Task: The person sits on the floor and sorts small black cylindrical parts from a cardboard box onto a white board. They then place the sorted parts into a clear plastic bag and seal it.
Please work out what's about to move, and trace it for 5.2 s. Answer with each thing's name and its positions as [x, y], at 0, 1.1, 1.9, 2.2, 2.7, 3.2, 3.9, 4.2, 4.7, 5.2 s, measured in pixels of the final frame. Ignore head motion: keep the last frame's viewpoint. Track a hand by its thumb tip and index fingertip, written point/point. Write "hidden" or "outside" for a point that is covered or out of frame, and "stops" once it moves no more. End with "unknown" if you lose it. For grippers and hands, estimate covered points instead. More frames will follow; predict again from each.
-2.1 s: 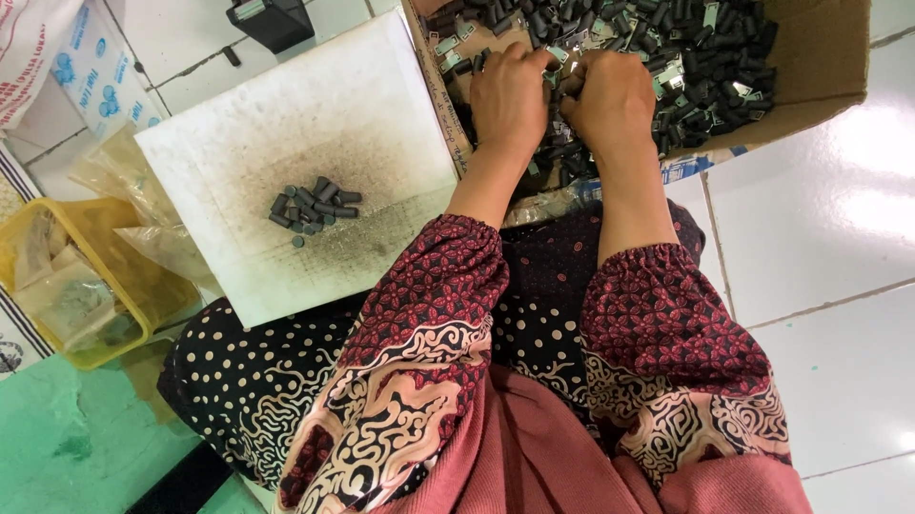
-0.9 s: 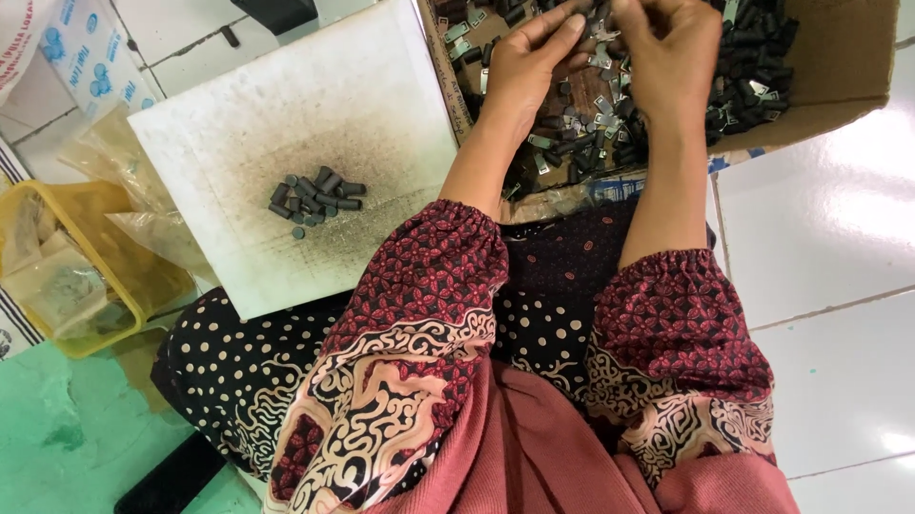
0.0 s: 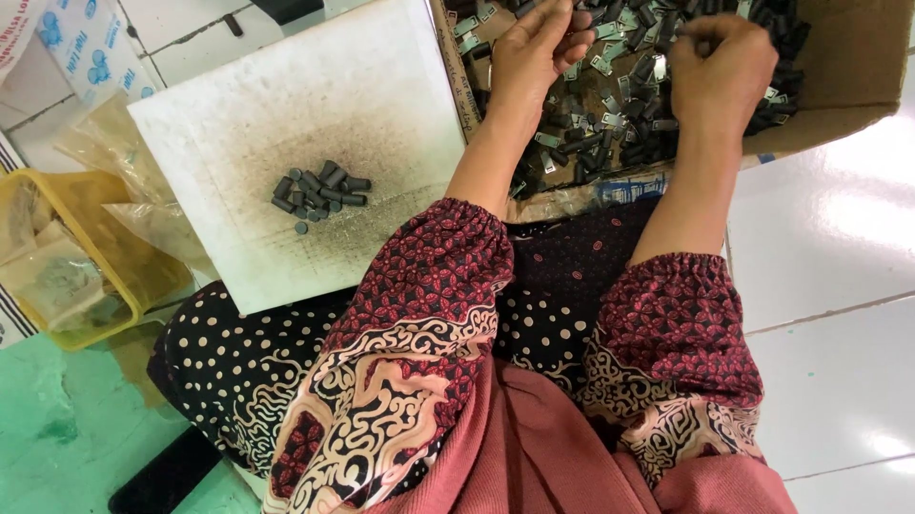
pile of small black cylindrical parts: [319, 193] [319, 193] [319, 193] [319, 193] [319, 193] [319, 193] [297, 190] [301, 191] [305, 195] [304, 187]
handful of small dark parts: hidden [612, 29] hidden hidden [614, 19] [596, 73] [256, 211] hidden hidden hidden
left hand: [567, 14]/outside [609, 43]/[609, 45] [590, 26]/[603, 26] [587, 27]/[600, 21] [580, 32]/[590, 10] [415, 134]/[429, 93] [187, 233]/[179, 196] [196, 234]/[174, 197] [193, 234]/[175, 205] [239, 226]/[204, 209]
right hand: [690, 48]/[678, 32] [622, 21]/[618, 20] outside [649, 40]/[657, 23] outside/[641, 26] [619, 36]/[587, 44] [269, 210]/[233, 199] [279, 223]/[209, 200] [290, 206]/[213, 183] [275, 238]/[216, 196]

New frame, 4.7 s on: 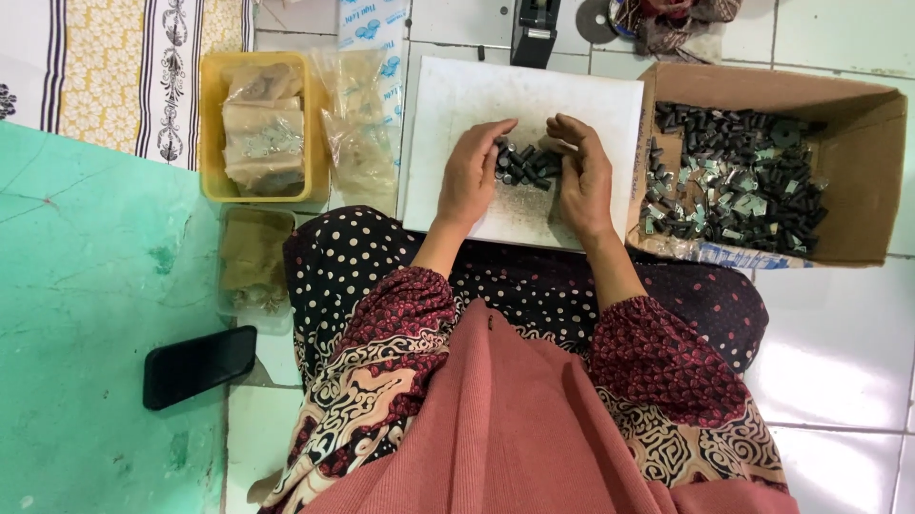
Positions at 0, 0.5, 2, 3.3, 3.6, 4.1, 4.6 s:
clear plastic bag: hidden hidden hidden [353, 180] [445, 247] [530, 273] [557, 277]
left hand: [493, 143]/[514, 118] [511, 155]/[522, 130] [366, 165]/[361, 149] [373, 194]/[366, 151] [382, 247]/[397, 220] [459, 266]/[462, 248] [453, 260]/[459, 246]
right hand: [566, 154]/[559, 115] [531, 172]/[543, 124] [523, 117]/[522, 95] [417, 173]/[424, 161] [530, 272]/[539, 261] [630, 279]/[624, 280] [654, 277]/[657, 270]

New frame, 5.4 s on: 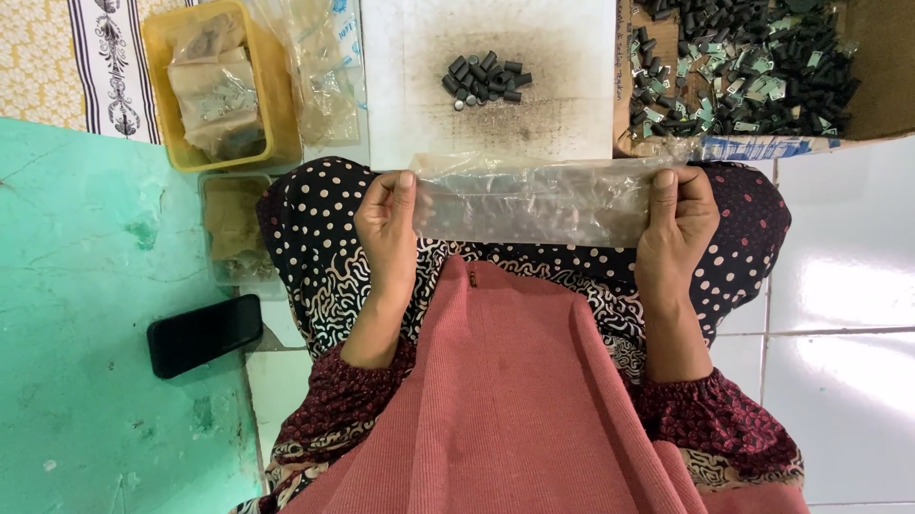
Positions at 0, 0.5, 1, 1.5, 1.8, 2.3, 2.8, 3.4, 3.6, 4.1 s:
clear plastic bag: [536, 201] [541, 199] [535, 212] [538, 198] [536, 207] [526, 229] [524, 217] [502, 224] [488, 204] [465, 192]
left hand: [406, 178]/[419, 185] [414, 180]/[427, 185] [448, 216]/[450, 217] [514, 220]/[508, 202] [486, 222]/[469, 205] [511, 202]/[515, 195] [530, 206]/[518, 185] [515, 197]/[502, 99] [498, 196]/[497, 119] [436, 212]/[446, 208]
right hand: [673, 168]/[653, 181] [681, 162]/[662, 176] [646, 175]/[687, 148] [519, 228]/[524, 228] [582, 197]/[579, 209] [596, 187]/[580, 186] [560, 193]/[572, 189] [543, 172]/[499, 160] [502, 193]/[476, 190] [488, 105]/[467, 69]

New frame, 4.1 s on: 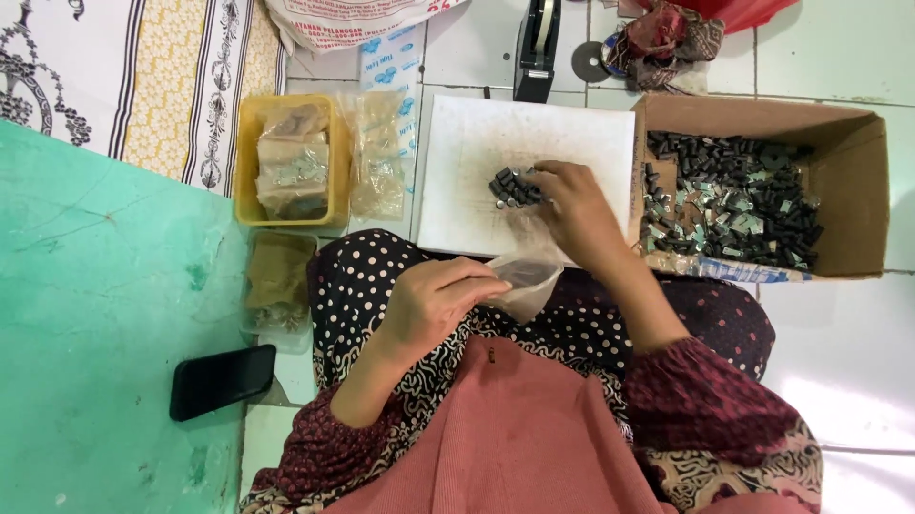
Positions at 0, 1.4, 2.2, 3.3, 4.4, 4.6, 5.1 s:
pile of small black cylindrical parts: [516, 187] [512, 195] [558, 197] [520, 218] [524, 195] [504, 194] [525, 201]
left hand: [497, 290]/[507, 287] [493, 268]/[508, 266] [512, 264]/[520, 266] [529, 270]/[530, 278] [501, 305]/[515, 309] [507, 299]/[518, 304] [510, 292]/[521, 294]
right hand: [535, 206]/[523, 178] [508, 193]/[517, 183] [630, 182]/[604, 164] [555, 215]/[528, 226] [516, 226]/[557, 166] [489, 204]/[497, 163] [516, 210]/[522, 193]

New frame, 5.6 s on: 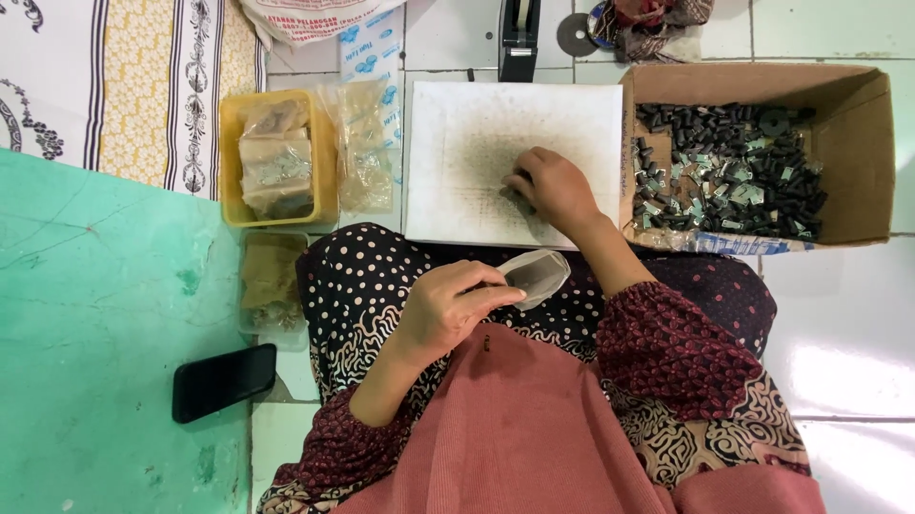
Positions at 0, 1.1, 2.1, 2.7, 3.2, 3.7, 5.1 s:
pile of small black cylindrical parts: [520, 187] [569, 171] [523, 223] hidden hidden hidden [505, 290]
clear plastic bag: [533, 277] [533, 251] [513, 262] [510, 255] [511, 289] [502, 287] [517, 285]
left hand: [514, 292]/[526, 293] [524, 256]/[529, 259] [523, 260]/[524, 264] [512, 259]/[515, 264] [498, 314]/[507, 314] [488, 305]/[501, 307] [504, 306]/[515, 307]
right hand: [507, 179]/[520, 173] [582, 152]/[569, 134] [551, 187]/[522, 209] [558, 222]/[496, 204] [520, 226]/[551, 170] [504, 209]/[495, 188] [550, 214]/[546, 198]

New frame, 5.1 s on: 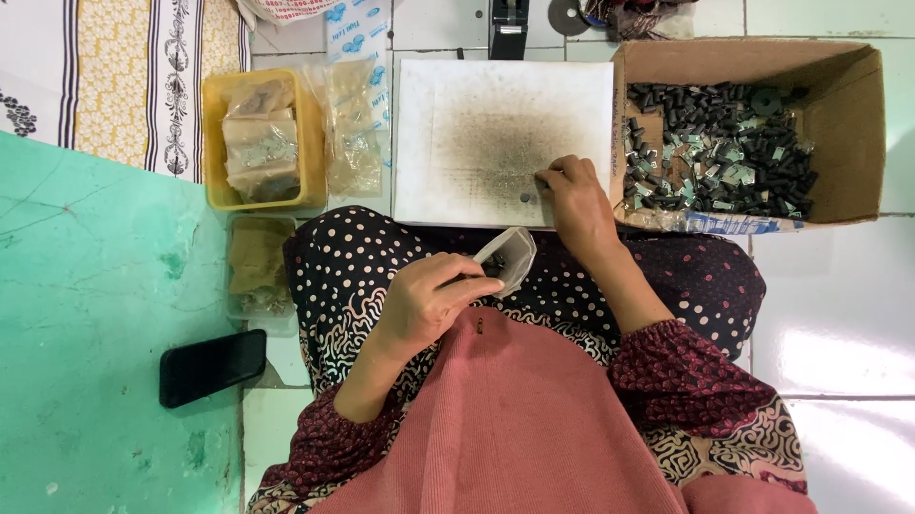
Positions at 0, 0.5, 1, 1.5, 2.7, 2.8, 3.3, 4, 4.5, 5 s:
pile of small black cylindrical parts: [493, 266] hidden hidden hidden hidden hidden hidden [470, 225] [440, 192] [468, 189]
clear plastic bag: [506, 260] [510, 251] [518, 229] [508, 243] [496, 229] [499, 228] [493, 253] [502, 156] [505, 140] [529, 166]
left hand: [492, 281]/[504, 283] [492, 271]/[503, 277] [506, 253]/[513, 256] [514, 241]/[519, 248] [494, 242]/[499, 248] [494, 246]/[500, 250] [496, 248]/[503, 253] [452, 214]/[496, 199] [448, 210]/[446, 176] [480, 225]/[469, 176]
right hand: [542, 193]/[538, 177] [548, 188]/[546, 178] [570, 177]/[577, 162] [523, 221]/[511, 204] [534, 220]/[526, 210] [535, 208]/[529, 198] [497, 236]/[490, 226] [537, 137]/[557, 129] [563, 90]/[572, 89] [613, 129]/[611, 126]

